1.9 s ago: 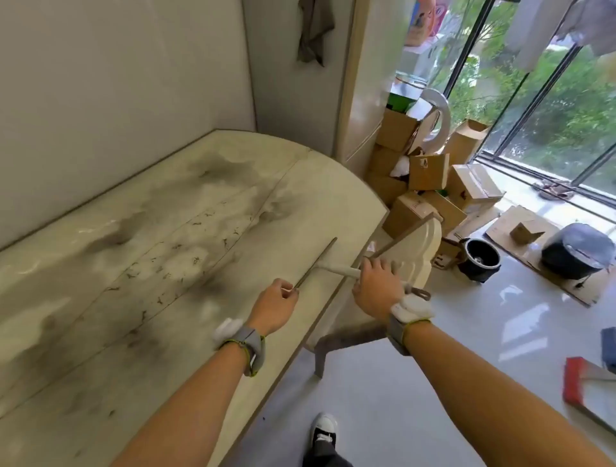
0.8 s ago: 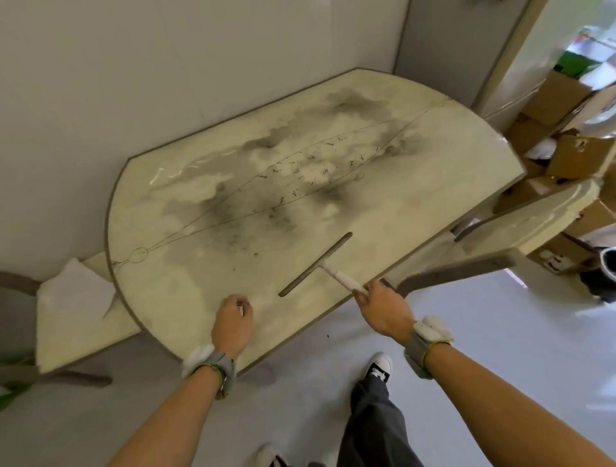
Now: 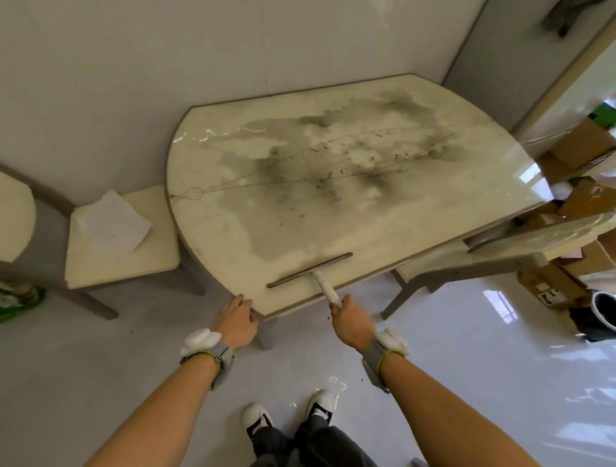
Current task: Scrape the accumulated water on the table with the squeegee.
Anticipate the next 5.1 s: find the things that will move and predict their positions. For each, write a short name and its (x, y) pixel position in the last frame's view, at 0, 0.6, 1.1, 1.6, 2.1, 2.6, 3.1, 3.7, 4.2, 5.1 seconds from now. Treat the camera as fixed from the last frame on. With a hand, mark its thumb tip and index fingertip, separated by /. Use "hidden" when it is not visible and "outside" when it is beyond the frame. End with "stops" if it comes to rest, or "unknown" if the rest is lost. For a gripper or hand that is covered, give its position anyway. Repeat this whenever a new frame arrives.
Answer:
white-handled squeegee: (322, 282) (322, 294) (302, 262) (277, 306) (278, 257) (282, 279) (258, 263) (213, 258) (227, 294) (202, 269)
left hand: (253, 313)/(249, 296) (247, 309)/(245, 291) (228, 283)/(232, 261) (223, 281)/(233, 261) (201, 260)/(210, 243) (221, 263)/(229, 246) (193, 246)/(207, 233) (161, 241)/(176, 231) (188, 257)/(203, 242) (188, 235)/(205, 226)
right hand: (333, 301)/(342, 310) (334, 316)/(343, 322) (306, 281)/(315, 291) (274, 333)/(283, 345) (282, 280)/(289, 290) (285, 303)/(292, 313) (254, 287)/(259, 301) (202, 278)/(205, 292) (217, 321)/(222, 335) (175, 292)/(181, 304)

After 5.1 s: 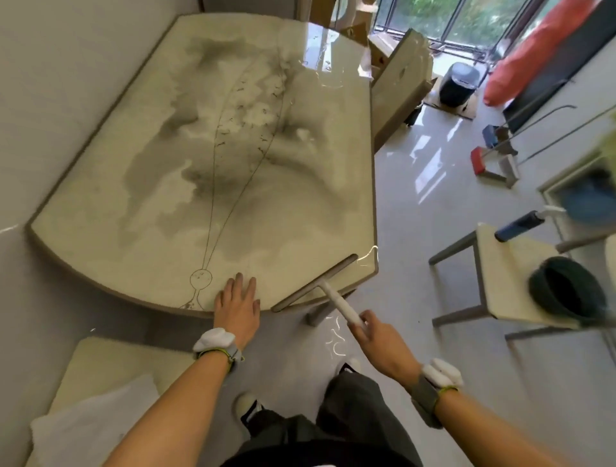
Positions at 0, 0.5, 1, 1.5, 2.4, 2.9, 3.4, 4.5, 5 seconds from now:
white-handled squeegee: (331, 294) (270, 256) (263, 301) (227, 260) (238, 252) (275, 265) (331, 236) (372, 240) (311, 236)
left hand: (256, 306)/(251, 286) (190, 320)/(186, 296) (185, 318)/(181, 298) (150, 314)/(145, 292) (172, 301)/(169, 281) (210, 300)/(208, 283) (272, 275)/(264, 262) (281, 259)/(271, 246) (265, 252)/(254, 241)
right hand: (348, 324)/(355, 327) (280, 274)/(289, 281) (275, 332)/(280, 335) (230, 279)/(237, 284) (248, 273)/(255, 277) (287, 281)/(293, 293) (352, 252)/(355, 258) (400, 251)/(402, 256) (339, 238)/(343, 243)

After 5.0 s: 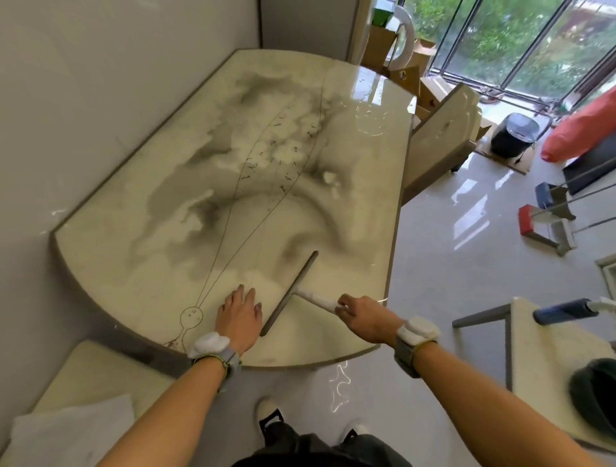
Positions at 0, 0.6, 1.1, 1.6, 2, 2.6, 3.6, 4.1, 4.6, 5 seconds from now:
white-handled squeegee: (308, 297) (382, 283) (409, 260) (360, 264) (367, 280) (404, 244) (389, 222) (391, 224) (342, 249) (392, 218)
left hand: (258, 304)/(252, 287) (317, 304)/(304, 290) (326, 313)/(308, 302) (306, 309)/(292, 297) (294, 310)/(277, 296) (328, 292)/(319, 275) (360, 282)/(343, 278) (346, 288)/(329, 284) (319, 314)/(301, 310) (336, 275)/(319, 268)
right hand: (337, 307)/(342, 311) (411, 287)/(412, 292) (440, 265)/(440, 268) (382, 269)/(386, 275) (392, 292)/(397, 298) (434, 252)/(435, 258) (409, 218)/(412, 223) (417, 219)/(419, 223) (363, 251)/(368, 256) (420, 217)/(422, 224)

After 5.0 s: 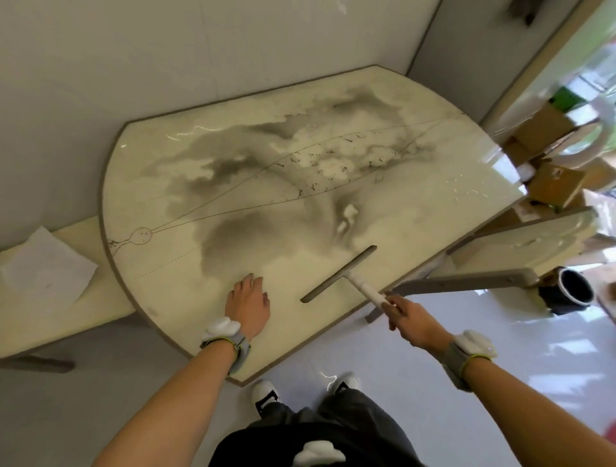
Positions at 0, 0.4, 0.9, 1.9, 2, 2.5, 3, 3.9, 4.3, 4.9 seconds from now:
white-handled squeegee: (356, 282) (362, 270) (414, 253) (431, 271) (408, 274) (407, 276) (368, 257) (330, 317) (291, 307) (285, 335)
left hand: (264, 292)/(260, 277) (289, 288)/(286, 274) (333, 280)/(323, 269) (332, 285)/(334, 270) (329, 285)/(331, 271) (322, 288)/(322, 273) (292, 323)/(286, 311) (221, 330)/(208, 318) (209, 343)/(198, 327) (203, 343)/(198, 329)
right hand: (384, 302)/(385, 312) (387, 286)/(388, 297) (441, 270)/(442, 277) (463, 286)/(462, 293) (441, 287)/(440, 293) (438, 290)/(438, 294) (395, 277)/(398, 282) (352, 348)/(357, 355) (299, 331)/(306, 339) (296, 359)/(307, 367)

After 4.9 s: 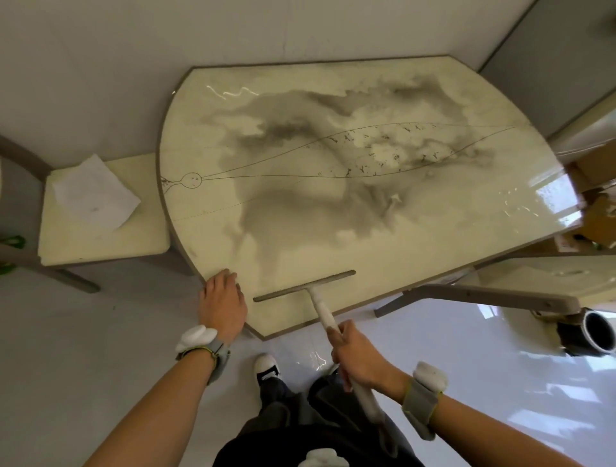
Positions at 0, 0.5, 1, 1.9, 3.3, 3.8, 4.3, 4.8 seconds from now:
white-handled squeegee: (319, 302) (301, 269) (246, 296) (310, 284) (403, 266) (407, 234) (494, 270) (490, 258)
left hand: (235, 292)/(232, 278) (215, 299)/(210, 286) (183, 302)/(175, 288) (235, 285)/(230, 266) (301, 277)/(299, 260) (329, 269)/(324, 253) (400, 258)/(395, 242) (390, 259)/(389, 244)
right hand: (326, 326)/(333, 336) (293, 281)/(296, 292) (238, 311)/(243, 320) (305, 300)/(305, 311) (417, 284)/(415, 293) (422, 246)/(419, 256) (515, 289)/(510, 299) (514, 278)/(509, 288)

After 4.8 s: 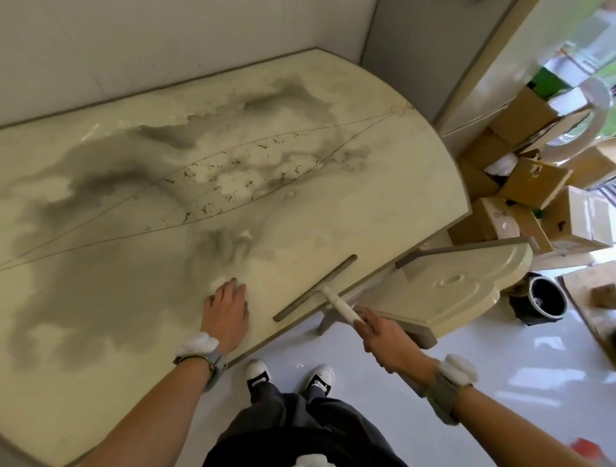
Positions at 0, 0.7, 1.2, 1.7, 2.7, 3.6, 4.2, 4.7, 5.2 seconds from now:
white-handled squeegee: (332, 298) (301, 255) (345, 258) (397, 245) (471, 206) (456, 195) (429, 215) (383, 221) (354, 217)
left hand: (241, 313)/(240, 294) (233, 296)/(232, 280) (278, 302)/(272, 285) (287, 298)/(272, 282) (347, 246)/(338, 230) (374, 256)/(357, 245) (343, 270)/(327, 259) (327, 275)/(313, 261) (318, 287)/(299, 281)
right hand: (356, 320)/(358, 329) (317, 265)/(322, 277) (365, 263)/(370, 274) (419, 248)/(427, 257) (509, 209)/(505, 216) (487, 188)/(483, 195) (459, 206)/(456, 210) (409, 221)/(413, 228) (372, 228)/(378, 236)

